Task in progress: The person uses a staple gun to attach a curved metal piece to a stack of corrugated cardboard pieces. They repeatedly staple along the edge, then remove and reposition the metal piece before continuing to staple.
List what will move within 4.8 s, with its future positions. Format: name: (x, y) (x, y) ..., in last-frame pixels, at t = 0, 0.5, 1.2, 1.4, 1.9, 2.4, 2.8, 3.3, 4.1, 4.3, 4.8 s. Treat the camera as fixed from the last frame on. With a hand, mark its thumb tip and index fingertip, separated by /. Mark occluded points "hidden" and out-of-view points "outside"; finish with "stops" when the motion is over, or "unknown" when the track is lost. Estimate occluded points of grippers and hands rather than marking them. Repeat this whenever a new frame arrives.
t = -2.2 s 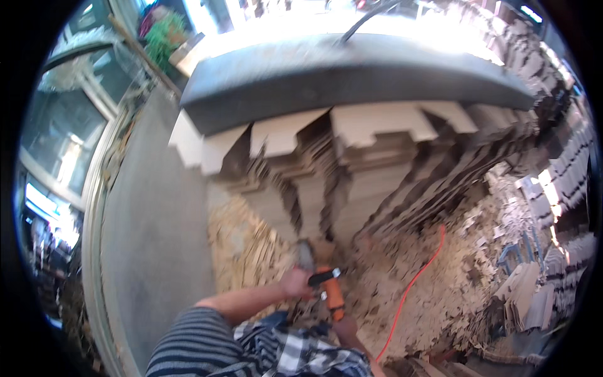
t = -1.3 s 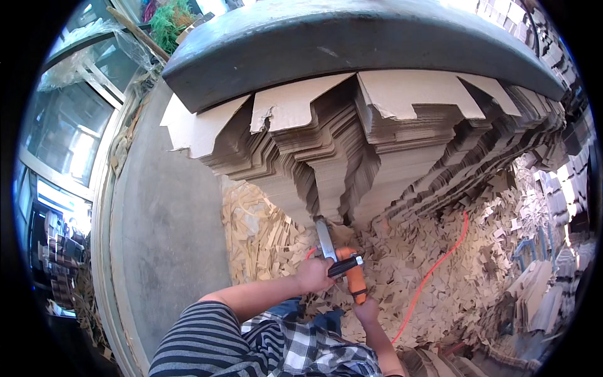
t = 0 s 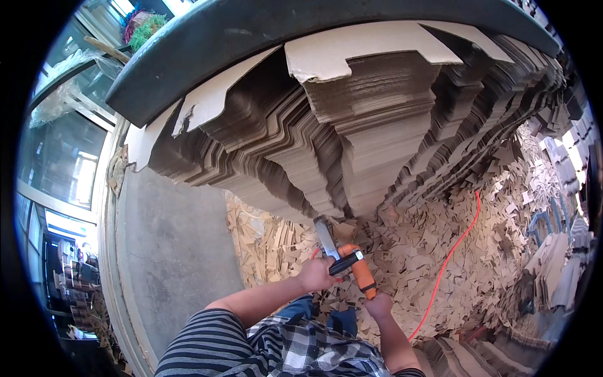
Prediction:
left hand: (341, 280)/(333, 267) (338, 272)/(334, 261) (338, 270)/(335, 261) (342, 274)/(337, 265) (342, 272)/(338, 263) (341, 270)/(338, 261) (341, 269)/(337, 260) (343, 263)/(338, 254) (344, 271)/(340, 263) (343, 265)/(341, 257) (349, 269)/(344, 262)
right hand: (366, 301)/(373, 297) (365, 295)/(372, 292) (365, 293)/(372, 289) (366, 296)/(372, 293) (368, 294)/(374, 292) (368, 290)/(373, 288) (366, 292)/(370, 289) (353, 255)/(356, 253) (367, 291)/(372, 289) (367, 285)/(372, 282) (369, 290)/(373, 287)

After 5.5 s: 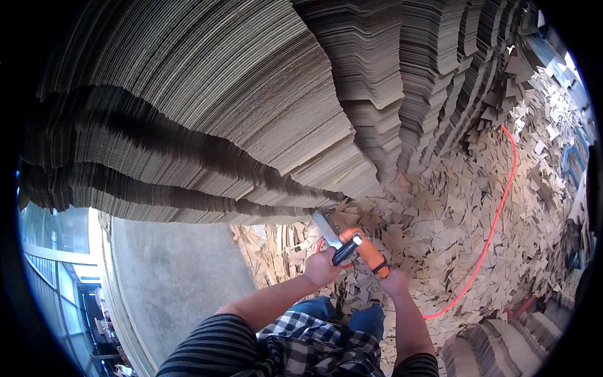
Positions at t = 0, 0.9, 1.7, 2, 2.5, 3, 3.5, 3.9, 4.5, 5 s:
orange pneumatic tool with air hose: (363, 246) (361, 243) (367, 244) (367, 246) (368, 239) (367, 233) (364, 229) (362, 230) (409, 314) (416, 302)
left hand: (341, 266)/(336, 257) (341, 259)/(336, 250) (349, 256)/(345, 249) (348, 261)/(346, 252) (349, 255)/(346, 248) (349, 248)/(345, 241) (345, 241)/(341, 234) (341, 238)/(340, 232) (390, 323)/(387, 314) (409, 321)/(399, 318)
right hand: (384, 280)/(388, 274) (379, 277)/(385, 272) (382, 276)/(387, 273) (383, 275)/(388, 272) (388, 268)/(392, 264) (386, 264)/(390, 261) (381, 261)/(385, 259) (380, 265)/(384, 263) (419, 346)/(422, 342) (414, 329)/(423, 321)

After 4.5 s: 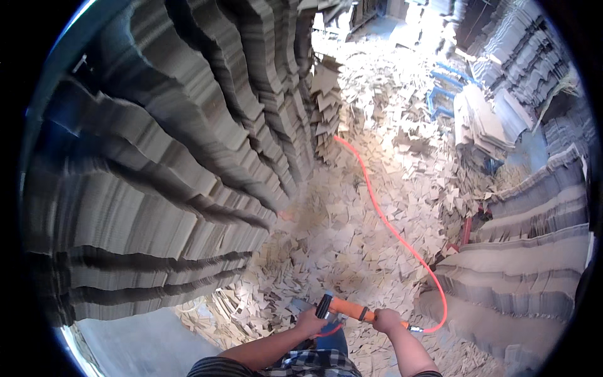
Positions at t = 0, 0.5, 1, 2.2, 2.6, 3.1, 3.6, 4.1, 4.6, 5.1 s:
orange pneumatic tool with air hose: (341, 306) (325, 295) (266, 333) (383, 239) (388, 281) (388, 281) hidden hidden hidden hidden
gray metal beam with curved rebar handle: (61, 66) (61, 66) (61, 66) (61, 66) (61, 66) (61, 66) (49, 94) (51, 76) hidden hidden
left hand: (327, 321)/(322, 316) (330, 311)/(324, 313) (281, 337)/(280, 339) (249, 370)/(250, 358) unknown
right hand: (375, 322)/(377, 317) (348, 314)/(351, 304) (289, 313)/(285, 314) (387, 230)/(386, 229) (355, 198)/(351, 192) unknown

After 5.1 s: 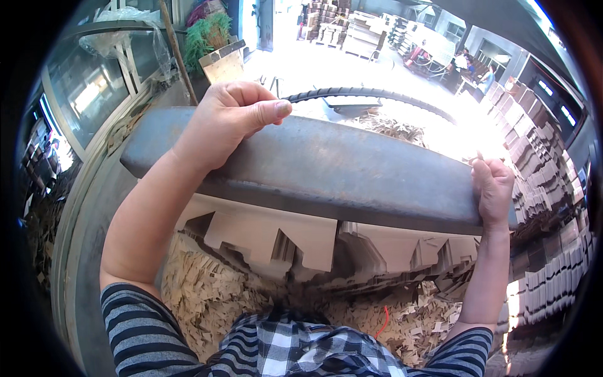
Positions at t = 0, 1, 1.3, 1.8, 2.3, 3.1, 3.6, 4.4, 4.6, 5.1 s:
gray metal beam with curved rebar handle: (325, 170) (71, 261) (91, 296) (144, 335) (79, 280) (71, 256) (74, 233) stops

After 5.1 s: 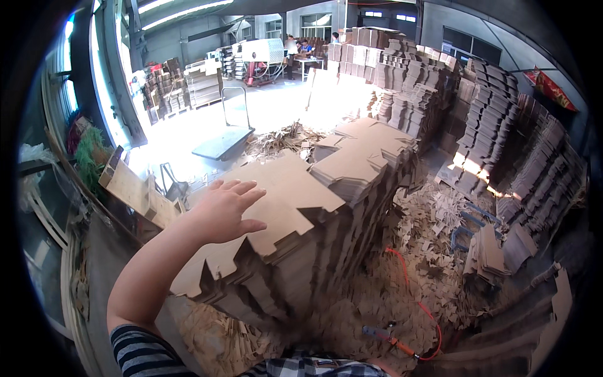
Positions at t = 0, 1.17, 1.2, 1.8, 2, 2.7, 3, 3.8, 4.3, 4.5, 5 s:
left hand: (260, 225)/(261, 190) (277, 232)/(265, 205) (278, 233)/(265, 207) unknown
right hand: (359, 365)/(360, 362) (357, 165)/(356, 163) (357, 167)/(356, 166) (355, 169)/(357, 169) (355, 169)/(357, 169) (353, 169)/(355, 169) (351, 172)/(356, 172) (352, 165)/(354, 164) (267, 303)/(252, 289) outside/(180, 364) unknown

